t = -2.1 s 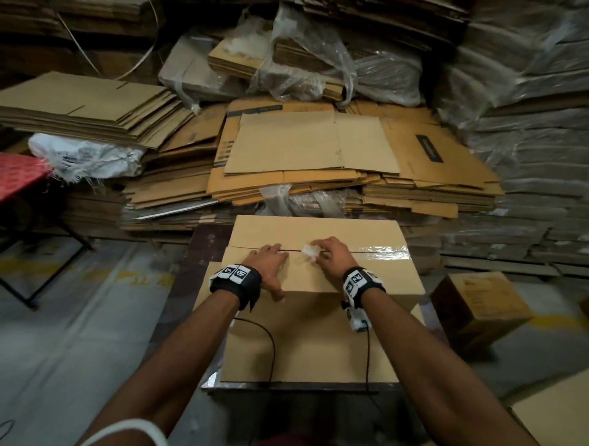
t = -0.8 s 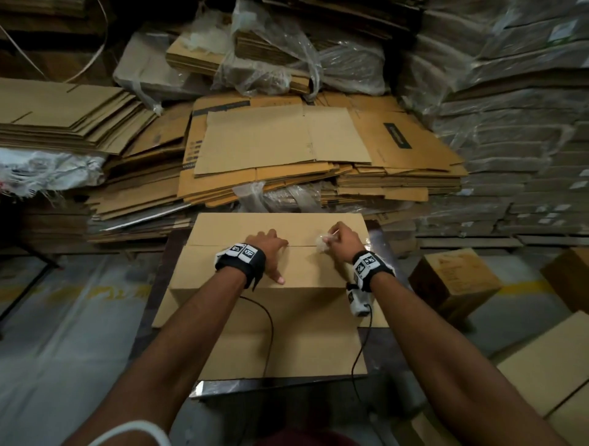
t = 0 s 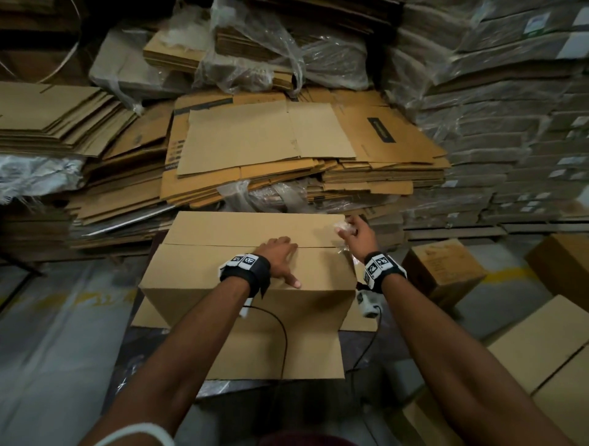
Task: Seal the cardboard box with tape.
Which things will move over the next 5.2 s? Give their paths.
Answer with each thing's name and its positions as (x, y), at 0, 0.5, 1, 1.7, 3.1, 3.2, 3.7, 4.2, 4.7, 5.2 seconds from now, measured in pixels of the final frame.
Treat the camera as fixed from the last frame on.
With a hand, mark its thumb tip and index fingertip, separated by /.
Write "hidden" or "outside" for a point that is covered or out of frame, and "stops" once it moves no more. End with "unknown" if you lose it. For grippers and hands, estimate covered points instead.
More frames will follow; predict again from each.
plain brown cardboard box: (256, 283) (253, 279) (234, 268) (226, 262) (226, 257) (225, 258) (226, 259) (211, 272) (221, 263) (222, 264)
crumpled clear tape: (343, 229) (342, 245) (329, 251) (311, 268) (379, 342) (379, 341) stops
left hand: (299, 285)/(295, 244) (325, 293)/(318, 253) (299, 286)/(304, 252) (300, 265)/(302, 244) (297, 263)/(302, 243) (297, 263)/(302, 243) (299, 280)/(302, 247) (237, 314)/(254, 266) (252, 312)/(241, 275) (254, 300)/(246, 276)
right hand: (338, 229)/(344, 223) (333, 250)/(341, 244) (330, 249)/(331, 246) (319, 267)/(315, 268) (392, 345)/(393, 343) (389, 343)/(398, 342) (358, 308)/(357, 309) (273, 296)/(280, 264) (313, 252)/(312, 236) (286, 277)/(301, 260)

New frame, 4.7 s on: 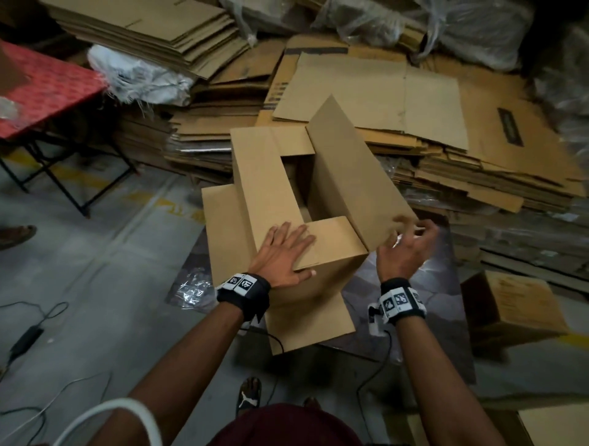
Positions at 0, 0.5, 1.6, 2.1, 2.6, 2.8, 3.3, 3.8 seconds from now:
plain brown cardboard box: (299, 216) (299, 217) (299, 218) (299, 210) (313, 207) (312, 203) (341, 214) (343, 217)
left hand: (314, 272)/(314, 234) (319, 262)/(317, 236) (271, 276)/(274, 232) (331, 269)/(312, 232) (366, 270)/(347, 239) (344, 250)/(347, 224) (330, 243)/(341, 225) (287, 197)/(276, 182)
right hand: (394, 237)/(400, 222) (355, 252)/(375, 241) (310, 260)/(302, 242) (357, 208)/(366, 225) (379, 259)/(400, 256) (389, 257)/(404, 252) (356, 242)/(363, 229) (337, 243)/(350, 234)

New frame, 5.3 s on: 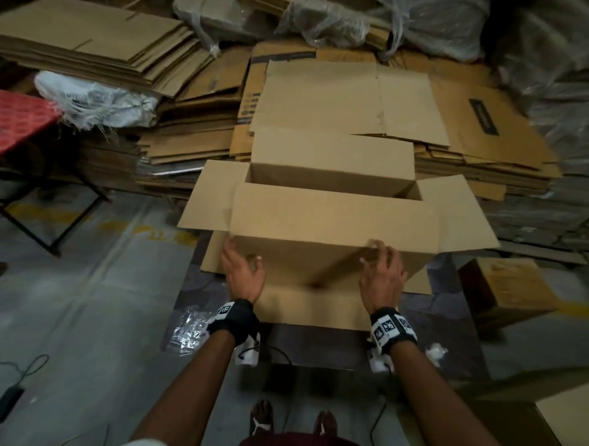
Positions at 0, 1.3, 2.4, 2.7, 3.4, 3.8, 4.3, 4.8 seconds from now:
plain brown cardboard box: (331, 235) (349, 249) (314, 246) (297, 246) (286, 268) (283, 259) (287, 260) (302, 268)
left hand: (258, 260)/(233, 238) (293, 224)/(280, 203) (291, 306)/(319, 261) (283, 298)/(303, 260) (250, 336)/(255, 311) (264, 344)/(264, 323) (262, 320)/(260, 319) (266, 316)/(262, 276)
right hand: (363, 260)/(378, 244) (410, 237)/(431, 217) (392, 294)/(405, 263) (376, 303)/(385, 265) (316, 342)/(324, 322) (321, 351)/(324, 331) (331, 345)/(326, 320) (359, 303)/(348, 286)

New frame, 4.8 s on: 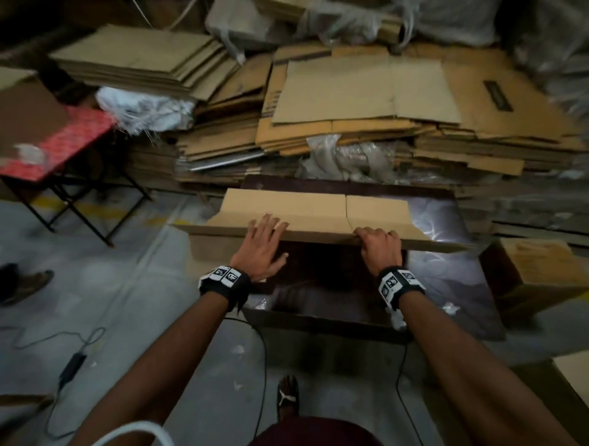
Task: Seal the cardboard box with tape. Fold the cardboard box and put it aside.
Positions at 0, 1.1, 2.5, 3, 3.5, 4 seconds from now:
plain brown cardboard box: (318, 221) (382, 167) (382, 8) (374, 82) (371, 88) (372, 87)
left hand: (288, 257)/(284, 227) (311, 144)/(306, 135) (330, 20)/(339, 7) (331, 115)/(338, 108) (333, 124)/(337, 112) (329, 130)/(339, 116)
right hand: (368, 251)/(358, 237) (461, 142)/(454, 135) (437, 19)/(431, 5) (411, 125)/(401, 104) (401, 127)/(398, 109) (401, 127)/(397, 111)

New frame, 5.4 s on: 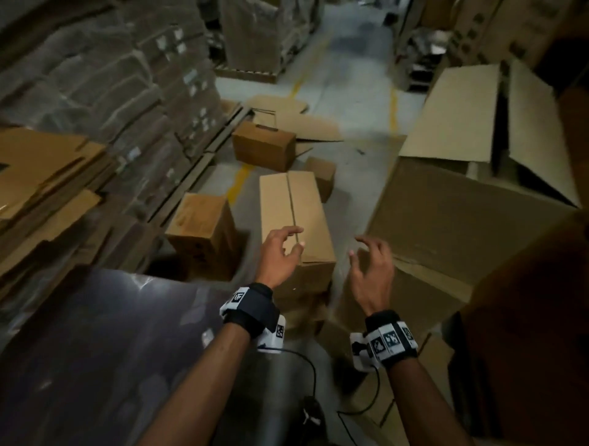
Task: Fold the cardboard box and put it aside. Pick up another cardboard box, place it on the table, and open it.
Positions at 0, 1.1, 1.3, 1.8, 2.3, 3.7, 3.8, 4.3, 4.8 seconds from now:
brown cardboard box with scuffed flap: (479, 184) (479, 184) (479, 184) (471, 182) (382, 138) outside outside outside outside
left hand: (304, 244)/(304, 231) (376, 166)/(381, 162) (405, 128)/(404, 141) (439, 126)/(436, 111) (325, 88)/(314, 53) outside outside outside outside
right hand: (351, 251)/(356, 238) outside/(577, 234) outside/(571, 180) (538, 144)/(547, 131) (438, 87)/(454, 51) outside/(22, 442) outside outside outside

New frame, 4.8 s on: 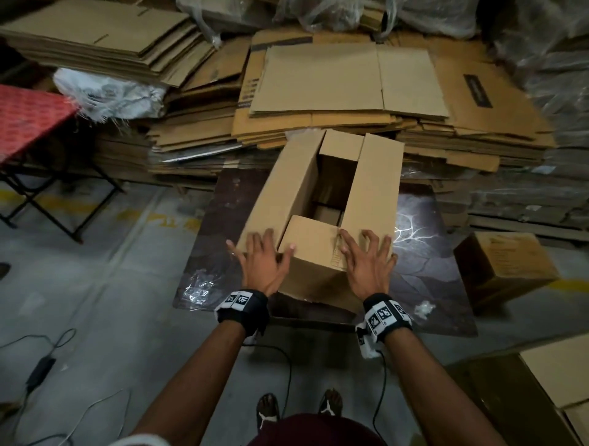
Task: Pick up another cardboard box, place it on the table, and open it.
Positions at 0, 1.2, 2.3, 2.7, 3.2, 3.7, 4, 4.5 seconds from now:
brown cardboard box with scuffed flap: (327, 211) (336, 204) (361, 202) (357, 200) (331, 198) (332, 196) (337, 196) (339, 198)
left hand: (291, 244)/(272, 234) (344, 252)/(334, 226) (333, 228)/(332, 214) (267, 201)/(267, 186) (271, 227)/(265, 220) (327, 225)/(328, 207) (348, 229)/(343, 210) (352, 235)/(344, 208)
right hand: (345, 248)/(344, 231) (394, 265)/(383, 229) (341, 245)/(351, 232) (341, 240)/(348, 228) (302, 236)/(313, 222) (367, 214)/(375, 219) (405, 213)/(439, 191) (407, 223)/(443, 210)

